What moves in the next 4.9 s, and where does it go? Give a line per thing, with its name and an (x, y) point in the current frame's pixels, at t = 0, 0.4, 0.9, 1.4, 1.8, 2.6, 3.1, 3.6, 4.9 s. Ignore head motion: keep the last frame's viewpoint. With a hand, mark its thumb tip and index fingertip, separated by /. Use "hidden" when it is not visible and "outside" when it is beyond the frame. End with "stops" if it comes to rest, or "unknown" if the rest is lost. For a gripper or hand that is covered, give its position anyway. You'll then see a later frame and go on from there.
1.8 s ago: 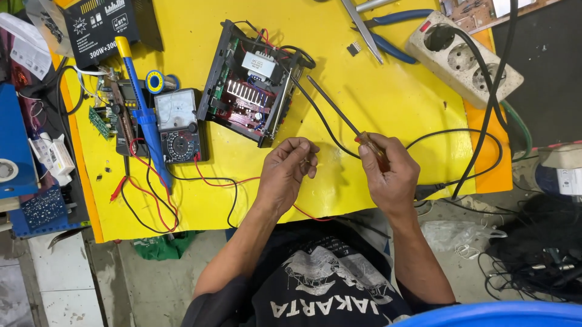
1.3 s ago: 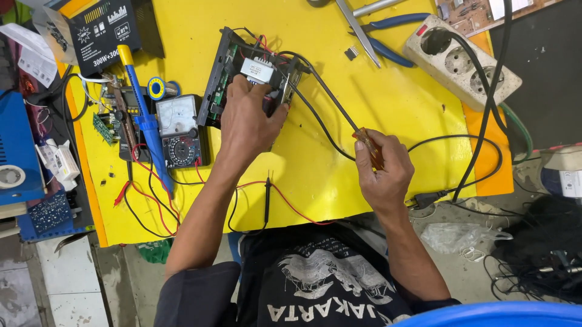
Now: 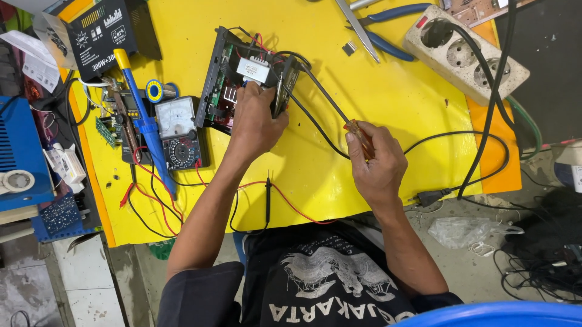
red-handled screwdriver: (344, 118) (346, 90) (342, 94) (342, 94) (342, 94) (357, 101) (377, 97) (361, 123) (364, 143)
open black amplifier chassis with power cord: (248, 85) (248, 91) (248, 92) (248, 93) (249, 92) (239, 95) stops
left hand: (282, 115)/(272, 93) (205, 77)/(189, 66) (222, 60)/(218, 76) (224, 61)/(214, 80) (221, 60)/(215, 61) (294, 149)/(303, 128) (332, 73)/(353, 54) (301, 39)/(318, 21) (259, 113)/(250, 95)
right hand: (349, 135)/(359, 123) (351, 110)/(365, 91) (277, 131)/(297, 99) (276, 132)/(284, 99) (296, 150)/(299, 128) (361, 130)/(367, 115) (375, 122)/(387, 111) (367, 144)/(378, 130) (372, 163)/(378, 148)

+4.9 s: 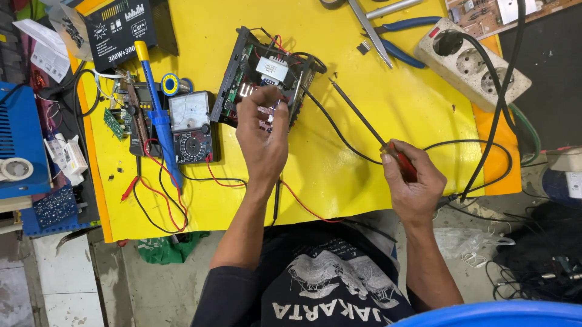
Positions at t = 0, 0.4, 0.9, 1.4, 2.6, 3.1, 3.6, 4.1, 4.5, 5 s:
red-handled screwdriver: (378, 139) (366, 158) (367, 155) (362, 148) (361, 144) (386, 128) (377, 101) (379, 100) stops
small dark screw: (331, 81) (311, 119) (318, 111) (314, 104) (315, 101) (342, 78) (339, 71) (339, 71) hidden hidden
left hand: (282, 104)/(275, 86) (296, 124)/(284, 97) (300, 117)/(291, 102) (305, 111)/(293, 101) (298, 109)/(292, 101) (296, 108)/(289, 99) (289, 104)/(285, 98) (286, 101)/(285, 94) (289, 104)/(284, 107) (288, 103)/(283, 107)
right hand: (386, 158)/(392, 144) (375, 175)/(382, 159) (372, 169)/(382, 155) (366, 159)/(376, 146) (368, 156)/(378, 143) (396, 140)/(406, 127) (386, 111)/(397, 99) (386, 105)/(399, 91) (334, 61)/(337, 64) (313, 93)/(313, 93)

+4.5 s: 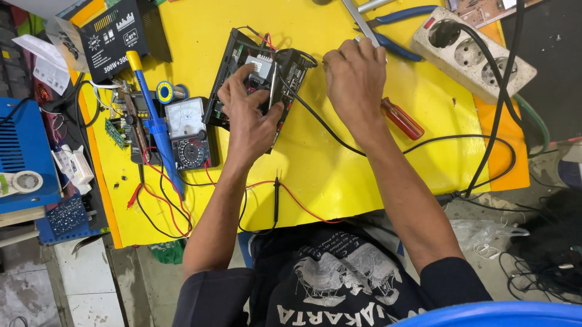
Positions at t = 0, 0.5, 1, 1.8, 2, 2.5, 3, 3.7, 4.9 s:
red-handled screwdriver: (382, 101) (382, 101) (382, 101) (382, 101) (382, 101) (378, 98) (364, 129) (358, 132) (357, 131)
left hand: (282, 107)/(278, 110) (280, 107)/(276, 111) (283, 109)/(278, 110) (283, 112)/(281, 116) (284, 113)/(281, 117) (287, 112)/(285, 102) (287, 111)/(282, 93) (291, 109)/(283, 87) (292, 109)/(288, 96)
right hand: (327, 59)/(330, 62) (306, 95)/(306, 95) (292, 100)/(293, 100) (294, 99)/(295, 106) (299, 97)/(304, 112) (367, 109)/(386, 91) (366, 137)/(374, 125) (363, 143)/(369, 132) (391, 134)/(378, 128)

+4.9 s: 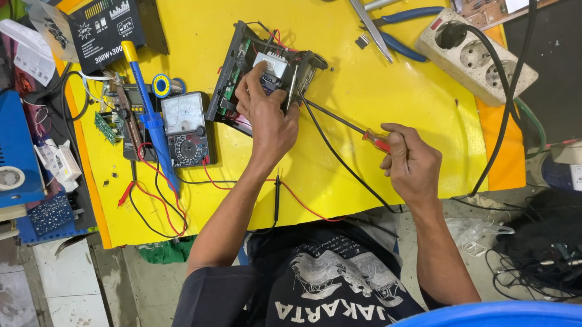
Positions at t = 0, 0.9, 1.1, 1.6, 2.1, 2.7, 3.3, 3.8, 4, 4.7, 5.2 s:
left hand: (296, 107)/(293, 94) (295, 108)/(292, 96) (296, 108)/(292, 98) (297, 107)/(293, 97) (296, 106)/(294, 97) (293, 108)/(288, 113) stops
right hand: (397, 136)/(384, 129) (387, 138)/(380, 135) (387, 135)/(385, 131) (381, 138)/(387, 127) (385, 139)/(381, 131) (382, 140)/(385, 129) (380, 139)/(387, 126) (384, 139)/(383, 125) (380, 142)/(387, 128) (382, 142)/(385, 130) (377, 146)/(387, 128)

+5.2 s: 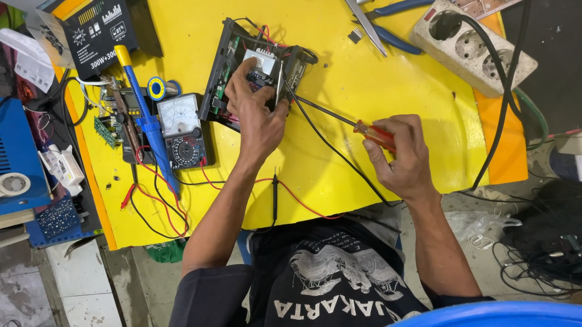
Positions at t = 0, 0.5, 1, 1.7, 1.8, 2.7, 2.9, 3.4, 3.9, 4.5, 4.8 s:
red-handled screwdriver: (353, 124) (350, 125) (350, 125) (351, 75) (336, 52) (326, 152) (339, 157) (331, 190) (332, 190) (347, 176) (348, 174)
left hand: (285, 107)/(280, 110) (284, 108)/(277, 114) (284, 108)/(279, 112) (291, 105)/(278, 109) (290, 104)/(278, 100) (315, 172)/(318, 181) (316, 173)/(315, 181) (267, 157)/(275, 151) (271, 154)/(278, 150) (271, 148)/(250, 135) (279, 139)/(270, 129)
right hand: (369, 142)/(379, 123) (374, 138)/(378, 127) (370, 139)/(373, 124) (354, 100)/(367, 78) (335, 77)/(345, 68) (315, 180)/(315, 170) (320, 180)/(322, 165) (343, 206)/(341, 189) (341, 202)/(337, 188) (354, 193)/(357, 174) (352, 191)/(358, 174)

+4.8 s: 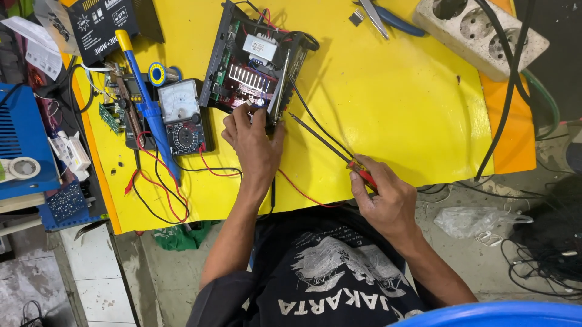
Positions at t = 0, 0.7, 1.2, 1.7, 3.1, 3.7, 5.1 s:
red-handled screwdriver: (345, 159) (335, 153) (334, 151) (332, 147) (331, 141) (331, 140) (329, 145)
left hand: (277, 125)/(268, 114) (269, 124)/(267, 113) (267, 122)/(265, 113) stops
right hand: (349, 177)/(356, 159) (340, 168)/(344, 150) (340, 165)/(342, 147) (345, 166)/(350, 146) (352, 156)/(355, 142) (352, 156)/(355, 142) (348, 160)/(350, 147)

